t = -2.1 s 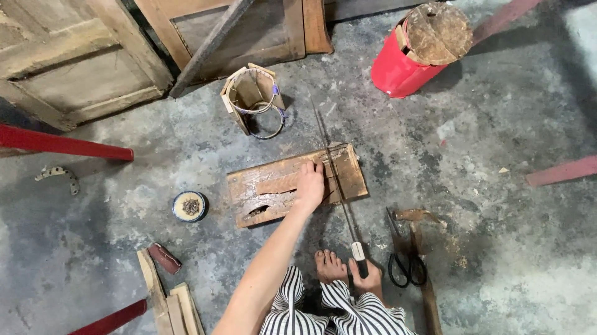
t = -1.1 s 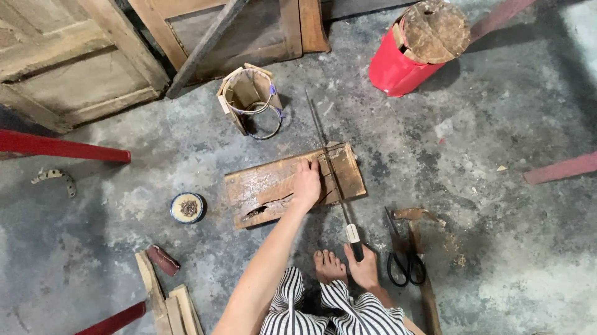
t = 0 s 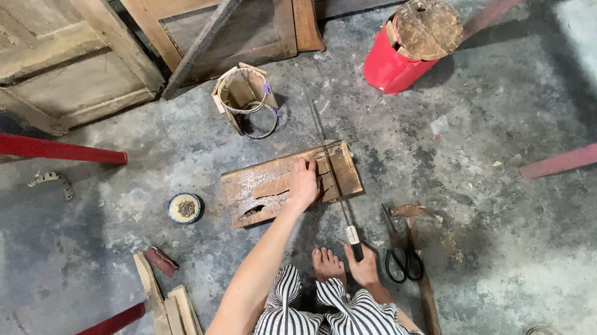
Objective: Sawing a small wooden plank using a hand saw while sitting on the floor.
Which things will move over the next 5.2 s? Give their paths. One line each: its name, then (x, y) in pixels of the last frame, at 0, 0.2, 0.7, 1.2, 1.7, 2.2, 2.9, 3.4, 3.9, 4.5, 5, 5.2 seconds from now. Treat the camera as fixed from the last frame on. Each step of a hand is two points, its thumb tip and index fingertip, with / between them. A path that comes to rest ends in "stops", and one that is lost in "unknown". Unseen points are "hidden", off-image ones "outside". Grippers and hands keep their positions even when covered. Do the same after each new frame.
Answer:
hand saw with black and white handle: (333, 179) (333, 179) (333, 182) (333, 184) (334, 187) (333, 187) (330, 178) (331, 179) (329, 179) (329, 178) (338, 201) (340, 185)
right hand: (346, 249)/(347, 246) (346, 248)/(347, 246) (348, 252)/(350, 252) (349, 254)/(350, 255) (349, 256)/(352, 258) (346, 257)/(349, 259) (345, 249)/(346, 249) (342, 249)/(344, 248) (340, 250)/(343, 257) (339, 250)/(341, 253) (349, 272)/(353, 276) (347, 256)/(349, 255)

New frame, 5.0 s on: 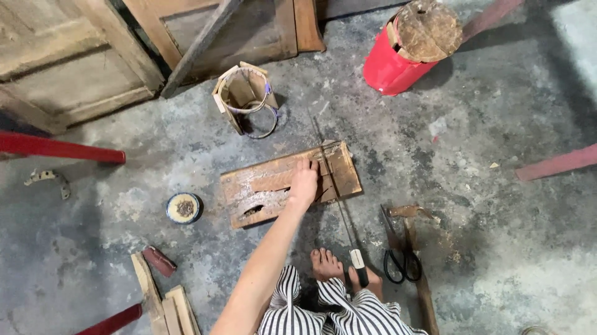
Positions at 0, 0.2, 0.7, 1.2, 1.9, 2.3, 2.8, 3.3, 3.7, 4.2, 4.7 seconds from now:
hand saw with black and white handle: (339, 200) (341, 184) (346, 194) (349, 203) (344, 201) (348, 205) (356, 205) (347, 202) (343, 197) (340, 197) (338, 195)
left hand: (313, 174)/(314, 162) (314, 176)/(313, 163) (311, 177)/(310, 165) (305, 181)/(308, 171) (305, 182)/(305, 171) (308, 174)/(310, 161) stops
right hand: (349, 270)/(353, 275) (348, 254)/(350, 253) unknown

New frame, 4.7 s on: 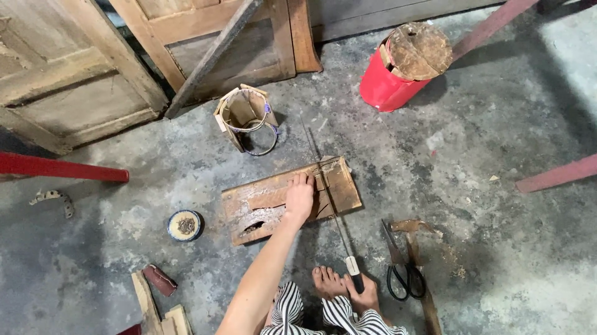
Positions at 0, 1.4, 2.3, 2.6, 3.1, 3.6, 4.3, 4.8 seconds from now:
hand saw with black and white handle: (333, 210) (336, 218) (330, 196) (337, 221) (336, 212) (325, 187) (340, 220) (334, 210)
right hand: (346, 279)/(348, 282) (349, 286)/(352, 288) (342, 265)/(345, 265) (350, 292)/(353, 295) (350, 280)/(353, 285) (336, 255)/(336, 258) (352, 285)/(356, 291) (347, 280)/(349, 285)

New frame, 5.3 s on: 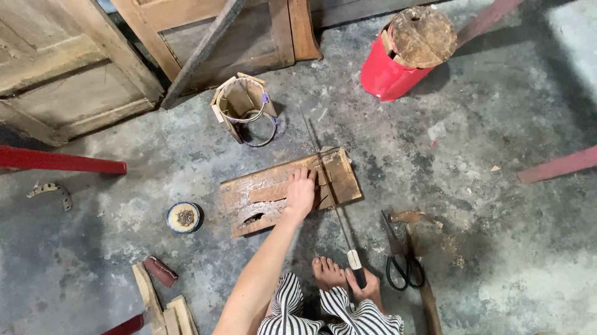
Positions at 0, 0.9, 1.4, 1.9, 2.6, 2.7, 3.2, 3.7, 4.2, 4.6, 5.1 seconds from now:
hand saw with black and white handle: (334, 203) (342, 198) (348, 203) (332, 194) (331, 192) (332, 194) (332, 191) (324, 174) (324, 178) (336, 205) (334, 200)
right hand: (347, 273)/(349, 276) (352, 269)/(354, 275) (356, 275)/(359, 280) (343, 266)/(344, 270) (342, 260)/(345, 255) (342, 260)/(346, 256) (345, 260)/(348, 255) (338, 238)/(341, 240) (342, 249)/(345, 248) (351, 276)/(355, 277) (348, 269)/(353, 266)

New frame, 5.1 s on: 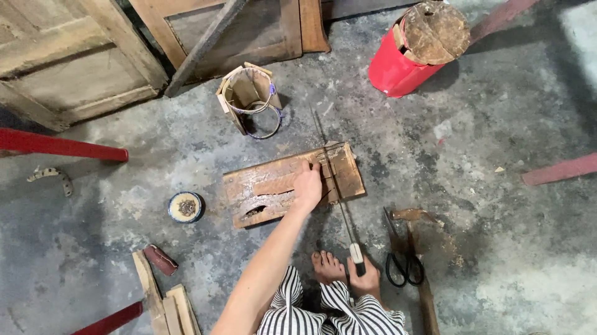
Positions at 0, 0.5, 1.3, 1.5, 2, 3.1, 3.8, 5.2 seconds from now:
hand saw with black and white handle: (338, 193) (329, 168) (339, 193) (335, 183) (340, 195) (332, 172) (333, 170) (340, 197)
right hand: (349, 262)/(354, 258) (341, 235)/(344, 238) (351, 265)/(354, 263) (348, 253)/(351, 248) (351, 267)/(355, 265) (345, 241)/(345, 239) (344, 238)/(345, 240) (354, 267)/(359, 265)

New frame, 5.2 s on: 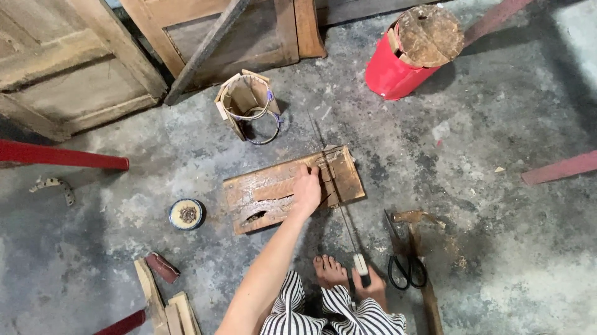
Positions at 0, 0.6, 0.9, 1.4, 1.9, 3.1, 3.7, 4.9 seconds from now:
hand saw with black and white handle: (339, 202) (330, 179) (336, 196) (341, 206) (336, 191) (334, 181) (330, 175) (327, 165)
right hand: (354, 272)/(359, 269) (345, 249)/(347, 246) (352, 268)/(356, 263) (357, 283)/(361, 277) (352, 262)/(356, 253) (346, 248)/(347, 244) (341, 241)/(343, 242) (340, 223)/(344, 233)

